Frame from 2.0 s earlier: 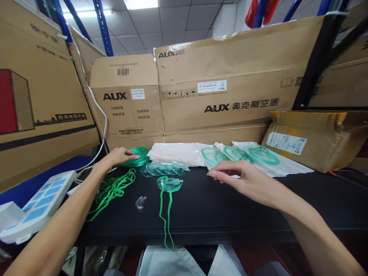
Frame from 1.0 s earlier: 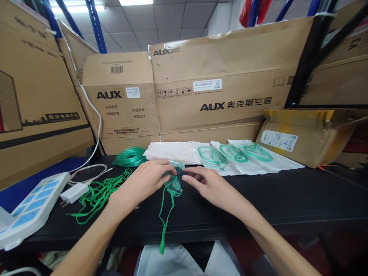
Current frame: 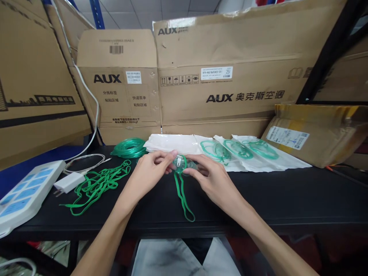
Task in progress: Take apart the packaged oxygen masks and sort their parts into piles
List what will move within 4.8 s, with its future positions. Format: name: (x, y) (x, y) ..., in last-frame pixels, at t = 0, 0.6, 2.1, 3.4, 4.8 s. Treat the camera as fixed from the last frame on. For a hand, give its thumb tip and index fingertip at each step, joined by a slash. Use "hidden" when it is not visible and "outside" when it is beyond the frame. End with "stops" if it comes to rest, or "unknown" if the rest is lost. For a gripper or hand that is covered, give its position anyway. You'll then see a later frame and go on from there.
clear oxygen mask: (181, 163) (180, 163) (198, 163) (203, 160) (219, 158)
green elastic strap: (183, 195) (185, 181) (199, 177) (186, 177) (176, 172)
metal nose clip: (179, 161) hidden hidden (199, 157) hidden
left hand: (178, 153)/(175, 163) (181, 154)/(187, 159) (197, 173)/(198, 177) (193, 170)/(194, 172) (182, 165)/(182, 172)
right hand: (186, 168)/(182, 158) (192, 164)/(176, 156) (192, 161)/(187, 148) (193, 163)/(188, 151) (210, 155)/(204, 148)

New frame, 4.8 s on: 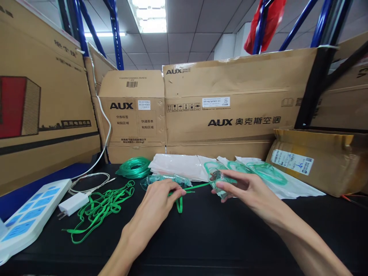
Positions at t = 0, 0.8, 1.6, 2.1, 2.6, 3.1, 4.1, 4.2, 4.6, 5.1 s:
clear oxygen mask: (222, 186) (218, 183) (215, 193) (199, 192) (196, 193) (195, 196) (195, 194) (195, 194) (192, 194) (191, 194)
green elastic strap: (181, 198) (186, 204) (112, 194) hidden hidden hidden hidden hidden hidden hidden
metal nose clip: hidden hidden (207, 192) (192, 190) (190, 192) (190, 193) (191, 187) stops
left hand: (186, 190)/(186, 197) (193, 191)/(194, 198) (120, 175)/(115, 175) (194, 186)/(199, 194) (192, 184)/(200, 186) (193, 190)/(198, 194) (194, 192)/(196, 197) (192, 192)/(194, 197) (190, 191)/(192, 198) (188, 190)/(191, 197)
right hand: (213, 182)/(207, 173) (207, 191)/(201, 179) (204, 197)/(198, 183) (190, 197)/(187, 176) (193, 190)/(187, 178) (192, 191)/(188, 184) (193, 188)/(186, 179) (193, 189)/(186, 179) (192, 192)/(184, 184) (192, 192)/(186, 183)

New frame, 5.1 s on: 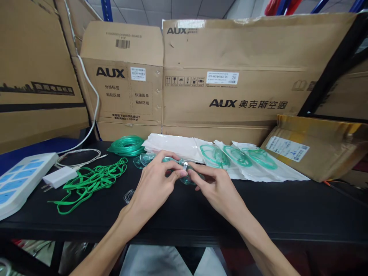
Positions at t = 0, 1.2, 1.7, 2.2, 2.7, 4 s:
clear oxygen mask: (186, 172) (188, 175) (190, 175) (190, 177) (188, 191) (184, 155)
metal nose clip: (185, 166) (183, 174) (183, 176) (181, 177) (170, 171) hidden
left hand: (183, 169)/(186, 175) (189, 182)/(189, 168) (188, 183)/(187, 172) (187, 185)/(187, 173) (174, 173)/(168, 171) (174, 157)/(177, 154)
right hand: (188, 171)/(182, 162) (190, 182)/(188, 169) (190, 180)/(189, 169) (189, 181)/(188, 172) (192, 196)/(188, 186) (192, 156)/(188, 149)

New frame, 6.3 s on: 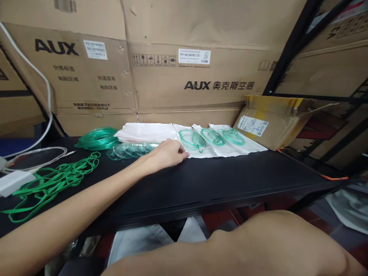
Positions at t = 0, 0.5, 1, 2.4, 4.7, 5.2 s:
white plastic mask pouch: (240, 140) (240, 140) (235, 133) (241, 117) (154, 132) (153, 131)
coiled green tubing: (232, 137) (232, 137) (233, 132) (224, 127) hidden (182, 170)
clear oxygen mask with green strap: hidden hidden hidden (206, 128) hidden (166, 160)
left hand: (188, 154)/(185, 160) (188, 165)/(184, 168) (195, 191)/(195, 193) (193, 134)/(203, 141) (148, 133)/(148, 128) unknown

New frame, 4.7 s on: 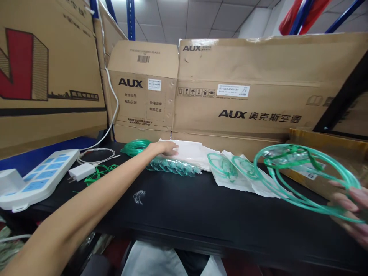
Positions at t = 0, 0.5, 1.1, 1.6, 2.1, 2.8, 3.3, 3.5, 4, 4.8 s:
coiled green tubing: hidden (216, 198) (202, 206) (199, 207) (196, 208) (196, 209) (196, 209) (196, 209) (196, 211) (197, 214)
clear oxygen mask with green strap: hidden (199, 183) (188, 188) (188, 181) (182, 183) (180, 193) (181, 195) (181, 195) (182, 194) (171, 182)

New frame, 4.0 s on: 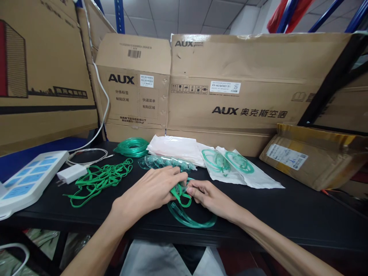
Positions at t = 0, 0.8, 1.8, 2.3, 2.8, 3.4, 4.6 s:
coiled green tubing: (193, 205) (193, 208) (200, 206) (207, 190) (164, 146) (136, 144) (141, 141)
clear oxygen mask with green strap: (178, 191) (167, 180) (167, 181) (167, 181) (167, 181) (167, 181) (186, 171)
left hand: (175, 187)/(181, 188) (171, 180)/(177, 174) (199, 240)/(203, 226) (208, 209)/(203, 208) (159, 133)/(156, 141) (140, 143)/(137, 141) (188, 162)/(187, 172)
right hand: (185, 186)/(194, 198) (186, 184)/(191, 197) (219, 235)/(213, 225) (222, 190)/(219, 188) (221, 168)/(217, 149) (216, 177)/(207, 170) (190, 175)/(183, 166)

